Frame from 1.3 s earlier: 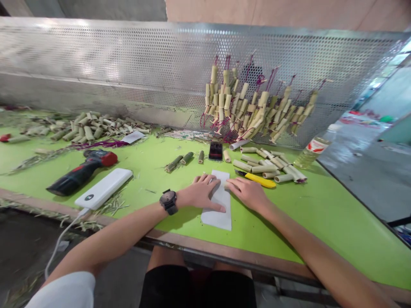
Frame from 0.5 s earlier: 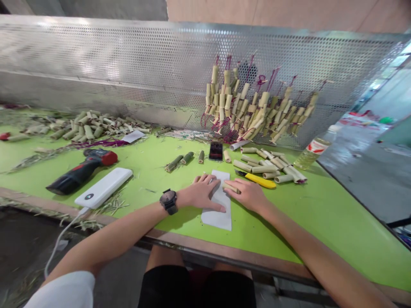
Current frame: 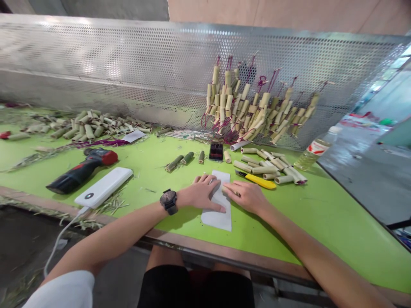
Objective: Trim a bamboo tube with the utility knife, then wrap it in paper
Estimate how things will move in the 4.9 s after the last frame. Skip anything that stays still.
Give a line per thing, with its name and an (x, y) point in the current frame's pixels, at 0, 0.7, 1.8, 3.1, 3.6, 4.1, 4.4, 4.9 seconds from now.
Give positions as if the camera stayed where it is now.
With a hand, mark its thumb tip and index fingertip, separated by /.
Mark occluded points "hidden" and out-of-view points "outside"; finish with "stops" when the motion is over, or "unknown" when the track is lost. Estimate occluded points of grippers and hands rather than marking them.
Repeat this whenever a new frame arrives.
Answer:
short pale bamboo tube: (232, 191) (229, 197) (234, 189) (233, 200) (234, 199) (230, 196) (233, 198) (223, 194)
right hand: (225, 191)/(222, 185) (221, 197)/(217, 193) (226, 189)/(223, 189) (224, 202)/(222, 203) (225, 197)/(228, 202) (224, 193)/(227, 196) (225, 192)/(230, 199) (221, 193)/(220, 189)

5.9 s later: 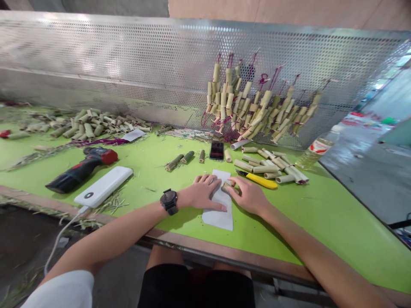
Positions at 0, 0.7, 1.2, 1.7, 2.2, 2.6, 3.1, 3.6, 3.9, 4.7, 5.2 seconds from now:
short pale bamboo tube: (229, 185) (223, 200) (229, 197) (232, 195) (232, 196) (229, 198) (226, 207) (231, 192) (229, 197) (231, 191) (232, 192)
right hand: (228, 187)/(227, 181) (221, 195)/(220, 199) (228, 185)/(229, 193) (229, 185)/(230, 192) (229, 187)/(232, 200) (226, 186)/(228, 198) (223, 190)/(224, 198) (231, 181)/(231, 190) (228, 186)/(228, 196) (232, 180)/(233, 185) (231, 180)/(232, 188)

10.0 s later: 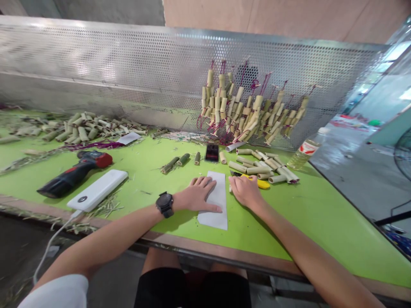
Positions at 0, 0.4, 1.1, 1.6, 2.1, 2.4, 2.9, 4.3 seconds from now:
short pale bamboo tube: (232, 190) (230, 191) (224, 197) (224, 197) (225, 194) (225, 196) (221, 201) (227, 192)
right hand: (231, 178)/(232, 185) (227, 179)/(229, 186) (224, 184)/(225, 192) (223, 185)/(225, 194) (225, 184)/(227, 193) (224, 185)/(226, 193) (220, 190)/(222, 198) (232, 177)/(230, 185)

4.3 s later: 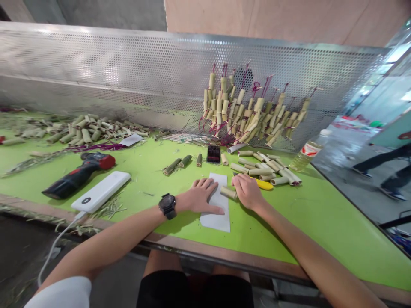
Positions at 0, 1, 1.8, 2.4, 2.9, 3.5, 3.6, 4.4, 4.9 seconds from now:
short pale bamboo tube: (229, 193) (220, 201) (222, 202) (222, 202) (222, 201) (225, 202) (228, 200) (228, 199) (230, 197)
right hand: (234, 178)/(232, 186) (220, 193)/(221, 199) (220, 193)/(224, 201) (220, 192)/(225, 200) (221, 192)/(225, 199) (222, 189)/(227, 198) (225, 187)/(230, 195) stops

